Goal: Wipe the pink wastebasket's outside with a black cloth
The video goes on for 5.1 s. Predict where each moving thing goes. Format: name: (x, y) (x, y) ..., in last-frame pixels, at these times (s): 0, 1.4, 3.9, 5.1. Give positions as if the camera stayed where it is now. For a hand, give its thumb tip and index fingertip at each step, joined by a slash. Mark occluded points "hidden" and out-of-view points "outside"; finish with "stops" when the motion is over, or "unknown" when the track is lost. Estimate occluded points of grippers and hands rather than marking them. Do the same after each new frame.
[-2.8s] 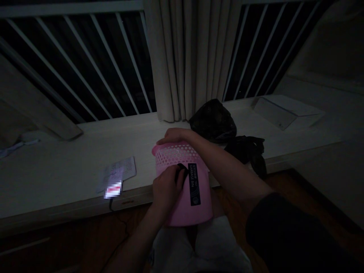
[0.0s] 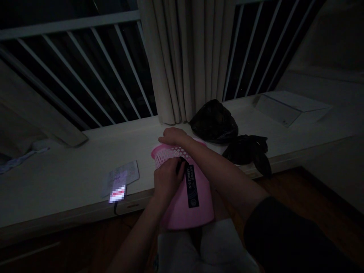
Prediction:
black cloth: (180, 165) (180, 162) (183, 178) (181, 178)
left hand: (183, 164)/(180, 164) (175, 165)/(179, 159) (182, 180)/(186, 172) (188, 188)/(191, 179)

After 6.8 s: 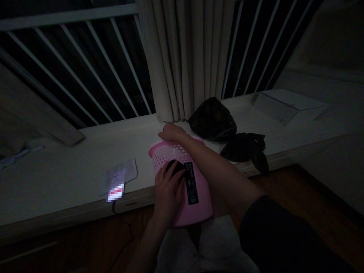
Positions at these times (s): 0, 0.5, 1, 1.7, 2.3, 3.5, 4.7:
black cloth: (176, 170) (179, 174) (178, 175) (176, 175) (175, 176) (178, 174) (182, 190)
left hand: (184, 182)/(188, 173) (184, 186)/(188, 176) (184, 187)/(188, 176) (181, 186)/(185, 176) (181, 187)/(185, 178) (183, 186)/(187, 176) (191, 206)/(189, 190)
right hand: (159, 134)/(163, 133) (159, 135)/(163, 134) (160, 134)/(163, 134) (160, 131)/(162, 133) (159, 131)/(162, 132) (164, 132)/(166, 134) (177, 131)/(179, 137)

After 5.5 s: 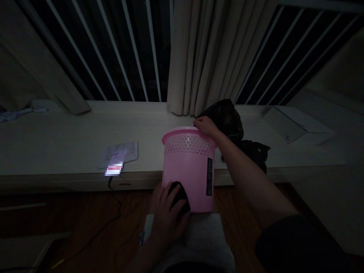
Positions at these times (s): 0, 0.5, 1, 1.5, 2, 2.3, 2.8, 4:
pink wastebasket: (189, 170) (187, 171) (187, 174) (187, 173) (189, 173) (190, 172) (189, 161) (196, 162)
black cloth: (179, 198) (185, 198) (185, 192) (184, 191) (170, 190) (175, 190) (174, 179) (176, 164)
left hand: (184, 210)/(187, 204) (186, 209)/(190, 199) (191, 204)/(193, 196) (190, 205)/(194, 195) (177, 203)/(174, 188) (183, 206)/(181, 189) (181, 191)/(181, 179) (174, 168)/(177, 153)
right hand: (194, 122)/(193, 128) (203, 126)/(202, 132) (204, 127)/(205, 134) (166, 133)/(175, 131) (169, 131)/(181, 129) (172, 130)/(184, 128) (184, 120)/(197, 123) (190, 121)/(198, 126)

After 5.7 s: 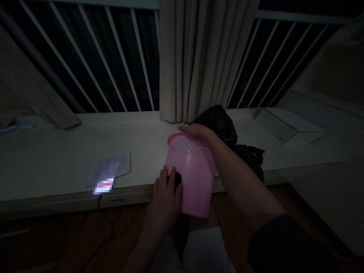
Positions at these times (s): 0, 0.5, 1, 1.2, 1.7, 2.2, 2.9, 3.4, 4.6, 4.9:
black cloth: (175, 180) (177, 183) (175, 179) (183, 180) (183, 160) (185, 185) (180, 178) (175, 178) (178, 179) (176, 183)
left hand: (180, 187)/(175, 170) (180, 189)/(176, 171) (180, 185)/(174, 168) (189, 186)/(185, 168) (190, 165)/(186, 150) (190, 195)/(189, 175) (185, 185)/(181, 168) (181, 185)/(175, 168) (183, 186)/(177, 168) (182, 189)/(175, 170)

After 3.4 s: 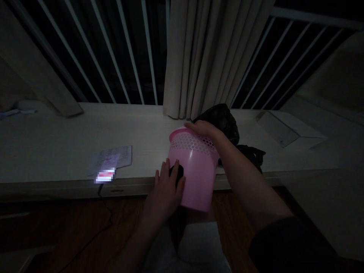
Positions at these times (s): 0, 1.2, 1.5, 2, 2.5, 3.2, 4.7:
black cloth: (176, 173) (179, 174) (177, 177) (180, 180) (176, 175) (171, 174) (178, 173)
left hand: (182, 179)/(177, 163) (184, 181)/(179, 163) (182, 184)/(176, 165) (185, 186)/(180, 168) (180, 181)/(174, 164) (172, 178)/(168, 164) (185, 178)/(178, 162)

